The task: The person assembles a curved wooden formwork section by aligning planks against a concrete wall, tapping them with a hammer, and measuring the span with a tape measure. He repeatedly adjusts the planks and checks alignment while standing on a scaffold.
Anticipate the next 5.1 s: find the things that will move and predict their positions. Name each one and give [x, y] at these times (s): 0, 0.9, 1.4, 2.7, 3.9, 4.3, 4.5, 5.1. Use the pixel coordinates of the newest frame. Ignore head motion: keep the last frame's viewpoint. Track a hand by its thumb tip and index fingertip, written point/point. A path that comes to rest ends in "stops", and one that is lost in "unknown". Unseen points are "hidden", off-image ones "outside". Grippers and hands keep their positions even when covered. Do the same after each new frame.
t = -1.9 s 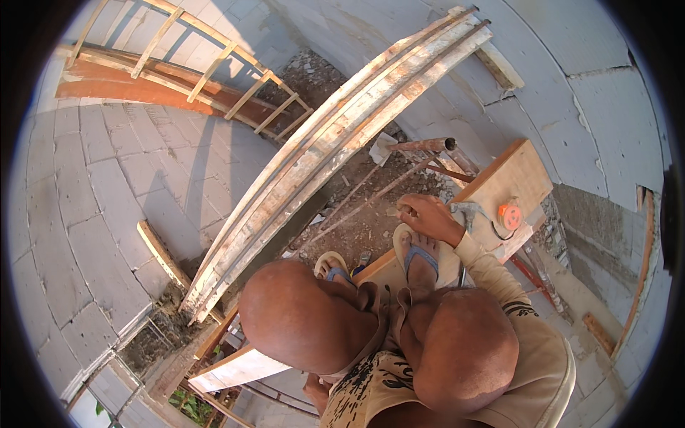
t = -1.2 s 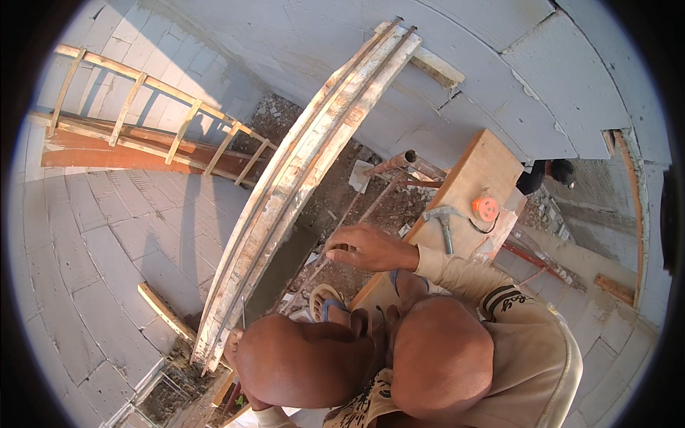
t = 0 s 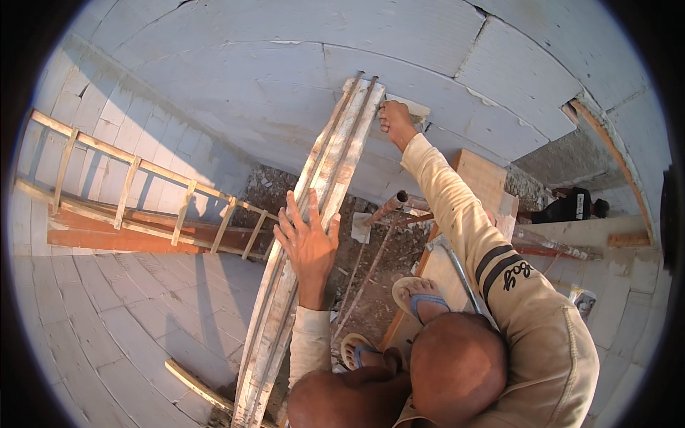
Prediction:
orange tape measure with yellow blade: [480, 222] [480, 222] [480, 222] [480, 222] [475, 219] [488, 192] [416, 218] outside
left hand: [335, 217]/[310, 192] [337, 214]/[314, 189] [338, 214]/[313, 189] [338, 213]/[312, 188] [376, 289]/[373, 280] [341, 343]/[343, 337] [318, 379]/[327, 366] [281, 411]/[280, 385]
right hand: [383, 104]/[379, 105] [398, 94]/[393, 99] [399, 100]/[402, 103] [422, 261]/[421, 258] [477, 220]/[480, 202] [480, 196]/[477, 176] [434, 220]/[416, 192] [296, 424]/[266, 408]

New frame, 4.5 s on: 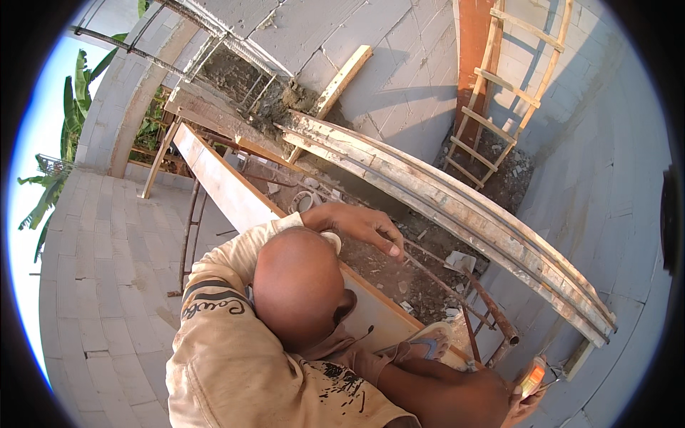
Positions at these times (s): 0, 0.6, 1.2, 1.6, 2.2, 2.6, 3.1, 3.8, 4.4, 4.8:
orange tape measure with yellow blade: [531, 380] [327, 187] [286, 235] [238, 246] [258, 257] [257, 243] [260, 215] [258, 209] [256, 222] [264, 222]
thin dark metal nail: hidden hidden [305, 203] [313, 148] [316, 194] [313, 190] [310, 185] [312, 173] [321, 173] [303, 207]
left hand: [400, 259]/[402, 261] [334, 186]/[372, 193] [304, 243]/[312, 239] [272, 264]/[279, 270] [272, 248]/[276, 256] [271, 235]/[276, 243] [281, 213]/[285, 219] [284, 208]/[286, 215] [285, 221]/[287, 227] [288, 220]/[291, 225]
right hand: [513, 385]/[531, 368] [326, 211]/[343, 172] [296, 218]/[305, 204] [302, 161]/[307, 155] [307, 188]/[316, 202] [289, 198]/[301, 207] [302, 176]/[304, 191] [304, 166]/[308, 180] [309, 165]/[314, 183] [294, 198]/[299, 210]

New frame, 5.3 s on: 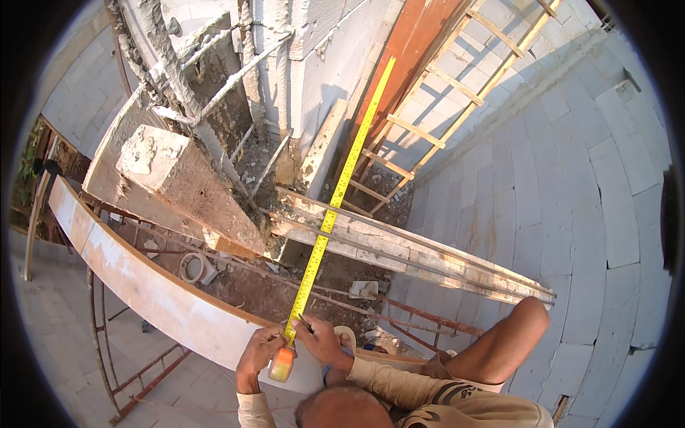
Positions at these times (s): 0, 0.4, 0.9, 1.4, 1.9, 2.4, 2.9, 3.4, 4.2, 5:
orange tape measure with yellow blade: [281, 363] [272, 396] [274, 385] [280, 356] [271, 378] [268, 361] [270, 334] [264, 321] stops
thin dark metal nail: [306, 325] [324, 263] [314, 269] [308, 297] [308, 290] [293, 306] [297, 275] [304, 270] hidden hidden
left hand: [283, 341]/[287, 346] [276, 373]/[280, 375] [279, 362]/[284, 362] [281, 335]/[287, 336] [274, 356]/[280, 359] [273, 335]/[280, 340] [275, 307]/[279, 313] [270, 294]/[274, 300] stops
right hand: [294, 314]/[294, 318] [310, 260]/[311, 274] [304, 263]/[303, 275] [297, 292]/[297, 297] [297, 282]/[297, 290] [282, 302]/[284, 307] [286, 269]/[289, 277] [294, 266]/[292, 274] [312, 322]/[315, 317] [313, 300]/[324, 293]

